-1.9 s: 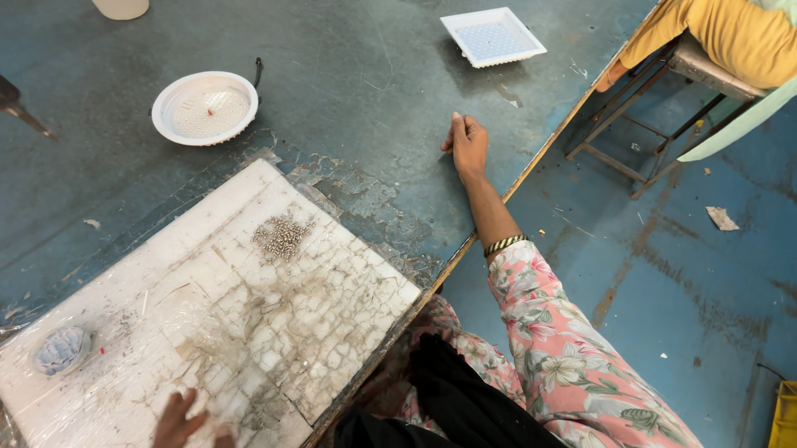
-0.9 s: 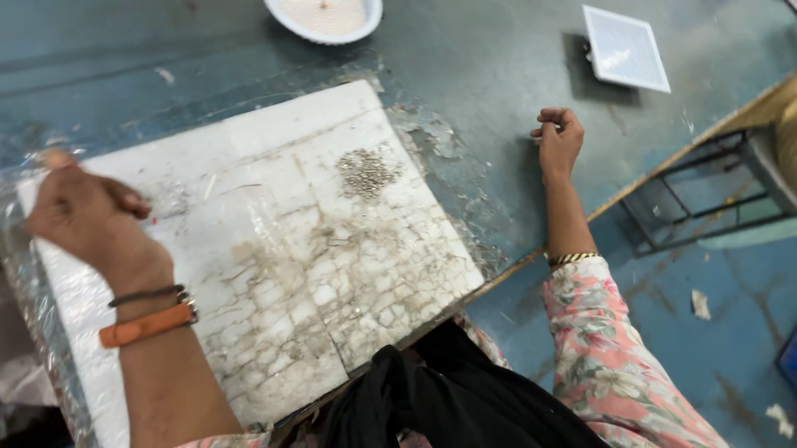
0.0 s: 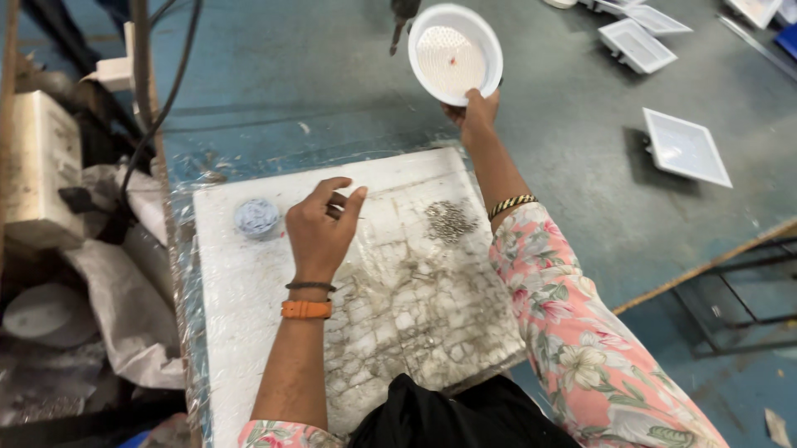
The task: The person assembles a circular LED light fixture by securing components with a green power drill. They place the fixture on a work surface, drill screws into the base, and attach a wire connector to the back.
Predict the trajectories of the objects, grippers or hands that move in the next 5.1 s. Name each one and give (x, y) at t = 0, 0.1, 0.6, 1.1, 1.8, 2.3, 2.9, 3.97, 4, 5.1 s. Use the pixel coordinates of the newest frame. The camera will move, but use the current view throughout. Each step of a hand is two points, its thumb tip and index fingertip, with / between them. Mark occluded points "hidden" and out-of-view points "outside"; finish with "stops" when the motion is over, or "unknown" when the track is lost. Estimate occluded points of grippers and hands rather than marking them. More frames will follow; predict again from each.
round white LED light fixture: (455, 55) (491, 41) (521, 214) (379, 326) (373, 339) (381, 336) (382, 328) stops
left hand: (364, 189)/(351, 183) (366, 189)/(349, 176) (361, 201)/(365, 193) (342, 273)/(371, 234) (368, 266)/(363, 262) (370, 302)/(365, 271) (371, 300)/(366, 265) (376, 295)/(364, 267) (376, 295)/(365, 266) (382, 293)/(365, 266)
right hand: (467, 94)/(476, 78) (497, 83)/(512, 69) (546, 207)/(555, 182) (413, 280)/(402, 256) (417, 292)/(415, 275) (424, 365)/(415, 345) (413, 390)/(405, 354) (414, 397)/(401, 357) (414, 397)/(401, 357) (415, 408)/(400, 365)

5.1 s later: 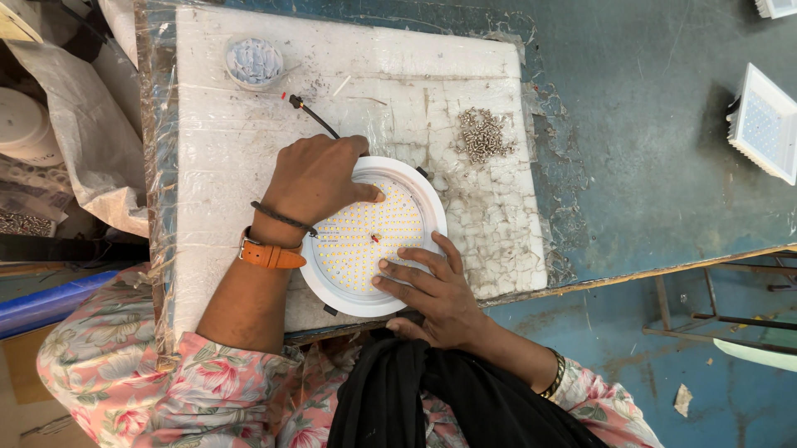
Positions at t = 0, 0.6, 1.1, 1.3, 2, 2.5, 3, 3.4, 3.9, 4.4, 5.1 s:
round white LED light fixture: (372, 236) (373, 236) (376, 230) (378, 227) (382, 227) (380, 229) (364, 230) (350, 224) (364, 222) (367, 226) (369, 231)
left hand: (377, 199)/(363, 162) (383, 199)/(354, 165) (392, 195)/(354, 164) (395, 193)/(355, 160) (384, 206)/(369, 154) (387, 208)/(365, 153) (365, 203)/(341, 145) (340, 197)/(318, 155) (358, 198)/(331, 150) (367, 203)/(337, 146) (376, 205)/(349, 159)
right hand: (385, 328)/(378, 282) (384, 329)/(391, 293) (375, 336)/(382, 292) (373, 335)/(381, 289) (369, 339)/(375, 289) (361, 344)/(366, 294) (379, 310)/(361, 286) (383, 301)/(366, 279) (390, 298)/(376, 283) stops

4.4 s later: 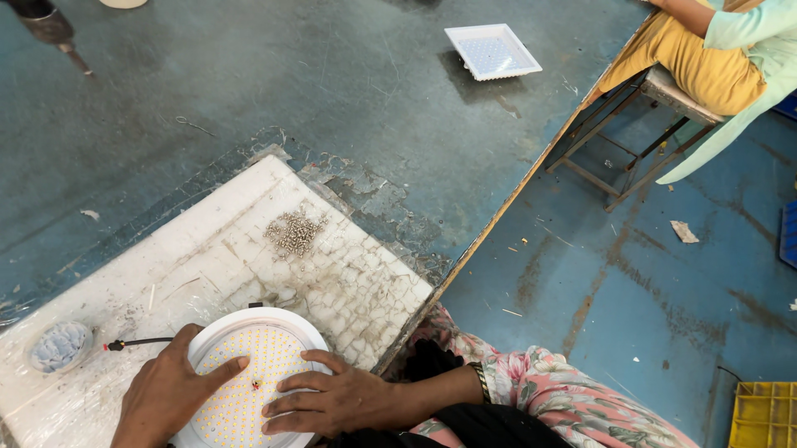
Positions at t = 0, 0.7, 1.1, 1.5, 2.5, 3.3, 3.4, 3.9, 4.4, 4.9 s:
left hand: (244, 365)/(203, 338) (250, 362)/(214, 342) (249, 363)/(210, 340) (249, 362)/(209, 338) (248, 364)/(207, 336) (248, 364)/(212, 347) (248, 365)/(211, 348) (247, 364)/(209, 342) (250, 360)/(216, 333) (253, 374)/(219, 335)
right hand: (299, 427)/(269, 429) (304, 428)/(279, 431) (299, 437)/(278, 433) (297, 444)/(278, 432) (311, 446)/(310, 430) (304, 398)/(318, 399) (299, 402)/(325, 397) (291, 437)/(291, 434) (309, 442)/(318, 425) outside/(292, 418)

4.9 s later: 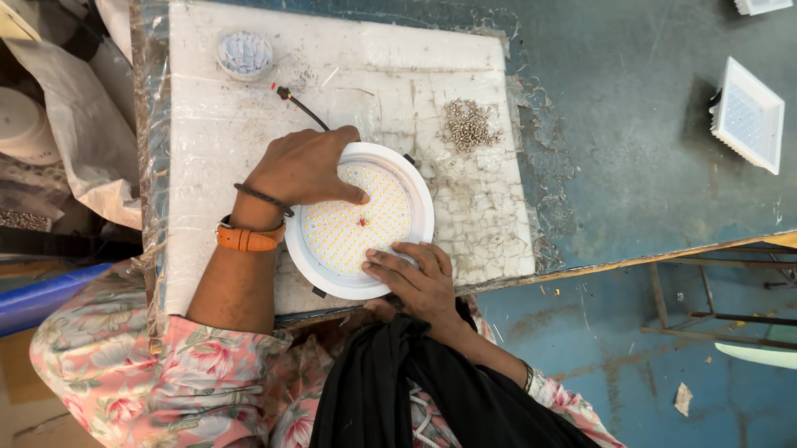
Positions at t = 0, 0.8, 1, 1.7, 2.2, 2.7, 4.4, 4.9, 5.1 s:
round white LED light fixture: (360, 221) (361, 218) (360, 217) (358, 218) (349, 214) (344, 214) (365, 231) stops
left hand: (361, 204)/(351, 147) (362, 199)/(352, 144) (361, 199)/(351, 144) (360, 199)/(349, 145) (349, 179)/(337, 135) (415, 116)/(411, 111) (371, 254)/(360, 241) (418, 279)/(407, 266) (423, 277)/(410, 265)
right hand: (363, 303)/(370, 265) (362, 299)/(371, 260) (361, 299)/(371, 261) (362, 302)/(372, 263) (362, 301)/(367, 261) (375, 287)/(379, 269) unknown

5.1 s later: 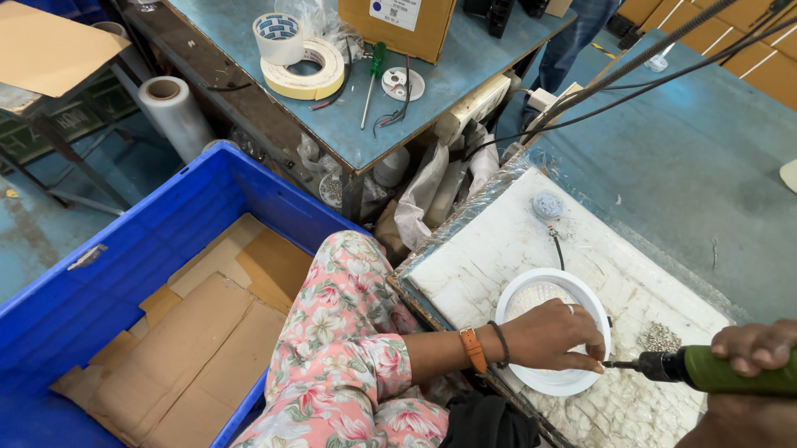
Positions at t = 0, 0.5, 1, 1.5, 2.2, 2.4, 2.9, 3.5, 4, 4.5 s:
round white LED light fixture: (553, 331) (553, 331) (559, 307) (566, 306) (575, 301) (582, 301) (595, 301) stops
green power drill: (741, 370) (785, 365) outside outside outside outside outside outside outside outside
left hand: (598, 376)/(590, 364) (601, 361)/(595, 350) (581, 356)/(594, 329) (576, 353)/(591, 333) (575, 351)/(591, 316) (577, 351)/(593, 313) (663, 309)/(664, 312) (657, 303)/(658, 306) (659, 300)/(665, 305) (572, 285)/(578, 292)
right hand: outside/(770, 371) outside/(777, 343) outside/(739, 284) outside/(730, 303) (794, 405)/(723, 324) outside/(733, 319) outside outside outside outside/(792, 311)

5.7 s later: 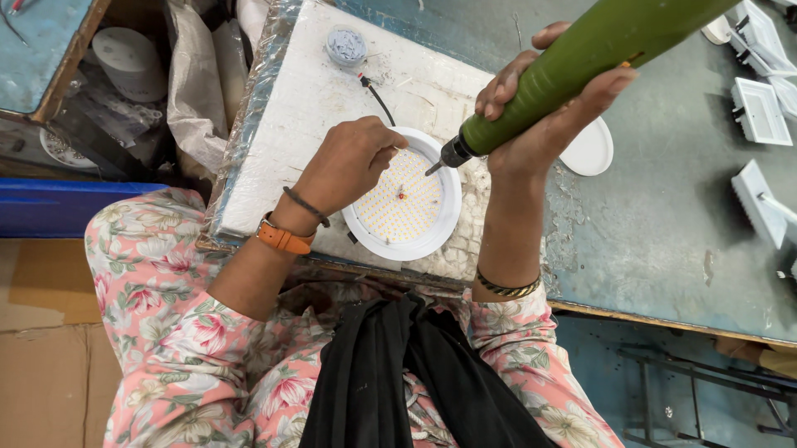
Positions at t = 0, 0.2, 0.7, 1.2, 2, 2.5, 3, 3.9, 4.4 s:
green power drill: (585, 52) (603, 63) (668, 94) (596, 68) (599, 63) (542, 50) (521, 47) (488, 45) (487, 48)
left hand: (392, 152)/(401, 147) (413, 156)/(414, 151) (456, 123)/(463, 122) (386, 157)/(386, 148) (405, 188)/(394, 177) (392, 178)/(399, 164) (397, 179)/(399, 157) (401, 181)/(402, 157) (403, 183)/(405, 158)
right hand: (633, 86)/(539, 52) (668, 84)/(569, 50) (716, 123)/(622, 85) (660, 104)/(538, 75) (628, 107)/(515, 81) (553, 93)/(485, 62) (534, 79)/(471, 58) (497, 73)/(445, 61) (490, 79)/(445, 63)

